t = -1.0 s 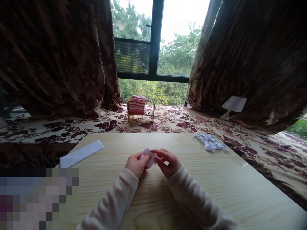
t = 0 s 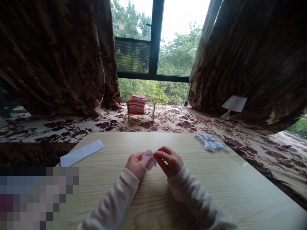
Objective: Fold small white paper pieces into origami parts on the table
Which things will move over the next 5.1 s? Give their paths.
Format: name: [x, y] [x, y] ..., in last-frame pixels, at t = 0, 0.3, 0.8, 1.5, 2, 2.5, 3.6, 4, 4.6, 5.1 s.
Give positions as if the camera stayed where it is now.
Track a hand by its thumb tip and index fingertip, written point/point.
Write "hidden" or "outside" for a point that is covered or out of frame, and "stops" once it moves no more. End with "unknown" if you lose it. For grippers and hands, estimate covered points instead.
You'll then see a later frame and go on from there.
folded white origami paper: [149, 159] [150, 159] [150, 158] [150, 159] [149, 158] [152, 162] [150, 158] [149, 157] [154, 159] [156, 162]
left hand: [153, 156]/[154, 157] [152, 156]/[154, 160] [153, 157]/[155, 162] [158, 160]/[155, 166] [155, 157]/[155, 159] [157, 161]/[157, 164] [156, 157]/[154, 156] [153, 154]/[153, 154] [157, 158]/[156, 157] [157, 159]/[156, 159]
right hand: [156, 156]/[152, 156] [156, 156]/[153, 156] [156, 157]/[155, 158] [156, 158]/[156, 160] [155, 156]/[156, 159] [155, 157]/[157, 162] [154, 155]/[158, 161] [155, 152]/[156, 160] [159, 148]/[157, 157] [158, 151]/[157, 158]

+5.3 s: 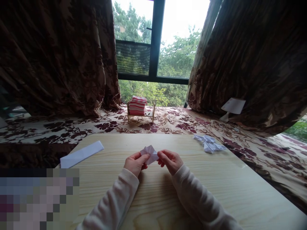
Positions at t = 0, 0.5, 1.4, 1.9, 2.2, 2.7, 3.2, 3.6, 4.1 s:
folded white origami paper: [150, 155] [152, 158] stops
left hand: [151, 154]/[151, 154] [155, 157]/[154, 158] [153, 157]/[153, 156] [154, 158]/[155, 159] [154, 159]/[155, 161] [153, 159]/[155, 163] [154, 161]/[156, 165] [157, 161]/[156, 164] [157, 160]/[155, 167]
right hand: [158, 152]/[156, 158] [156, 154]/[154, 158] [156, 158]/[152, 157] stops

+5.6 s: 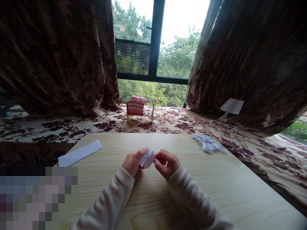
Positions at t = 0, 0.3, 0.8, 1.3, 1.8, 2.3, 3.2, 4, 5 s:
right hand: [156, 160]/[156, 163] [156, 158]/[156, 161] [155, 161]/[153, 162] [154, 160]/[151, 162] [154, 160]/[150, 163] [154, 160]/[149, 162] [153, 154]/[154, 159] [157, 152]/[159, 164] [153, 156]/[155, 162]

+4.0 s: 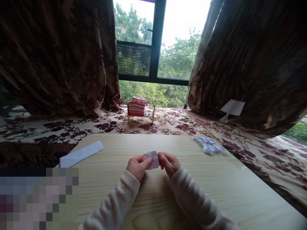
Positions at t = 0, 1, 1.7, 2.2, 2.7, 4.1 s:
folded white origami paper: [151, 160] [151, 162] [153, 158] [149, 153] [148, 153] [149, 150]
left hand: [155, 158]/[154, 158] [156, 159]/[155, 159] [154, 156]/[153, 156] [151, 152]/[149, 157] [151, 153]/[148, 158] [153, 157]/[152, 154]
right hand: [158, 153]/[160, 165] [154, 157]/[156, 163] [157, 154]/[156, 155] [156, 159]/[152, 157] [154, 160]/[150, 162] [152, 155]/[154, 159]

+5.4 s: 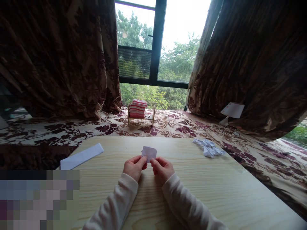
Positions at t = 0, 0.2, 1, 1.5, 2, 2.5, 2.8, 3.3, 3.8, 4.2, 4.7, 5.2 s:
folded white origami paper: [149, 154] [151, 155] [151, 159] [152, 162] [151, 165] [150, 166] [150, 164] [151, 165] [151, 160] [152, 162] stops
left hand: [149, 157]/[148, 157] [152, 158]/[150, 158] [154, 159]/[149, 153] [152, 157]/[151, 157] [152, 160]/[154, 159] [150, 159]/[153, 162] [151, 158]/[153, 159] [149, 156]/[151, 161] [148, 155]/[151, 159] [151, 157]/[154, 161] [151, 158]/[153, 161] [151, 157]/[152, 160]
right hand: [151, 158]/[151, 164] [152, 158]/[152, 164] [157, 155]/[157, 155] [156, 158]/[156, 158] [156, 161]/[153, 160] [156, 163]/[149, 160] [156, 162]/[151, 159] [155, 162]/[150, 162] [158, 157]/[154, 159] stops

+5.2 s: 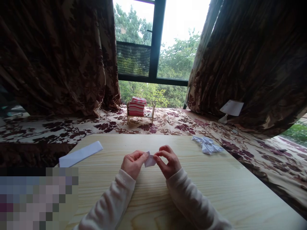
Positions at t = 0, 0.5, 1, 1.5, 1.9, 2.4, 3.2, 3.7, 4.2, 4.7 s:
folded white origami paper: [150, 160] [152, 160] [150, 155] [150, 154] [150, 155] [151, 155] [153, 152] [150, 152] [153, 154] [154, 152]
left hand: [149, 153]/[150, 156] [150, 157]/[152, 156] [147, 154]/[147, 156] [147, 153]/[144, 155] [148, 154]/[145, 156] [148, 153]/[146, 156] [156, 160]/[152, 159] [151, 157]/[150, 158] [153, 158]/[152, 157] [156, 159]/[153, 163]
right hand: [156, 156]/[155, 158] [156, 157]/[154, 158] [159, 156]/[157, 145] [154, 160]/[148, 160] [153, 162]/[150, 159] [154, 159]/[151, 160] [156, 156]/[154, 156] [153, 153]/[156, 155] stops

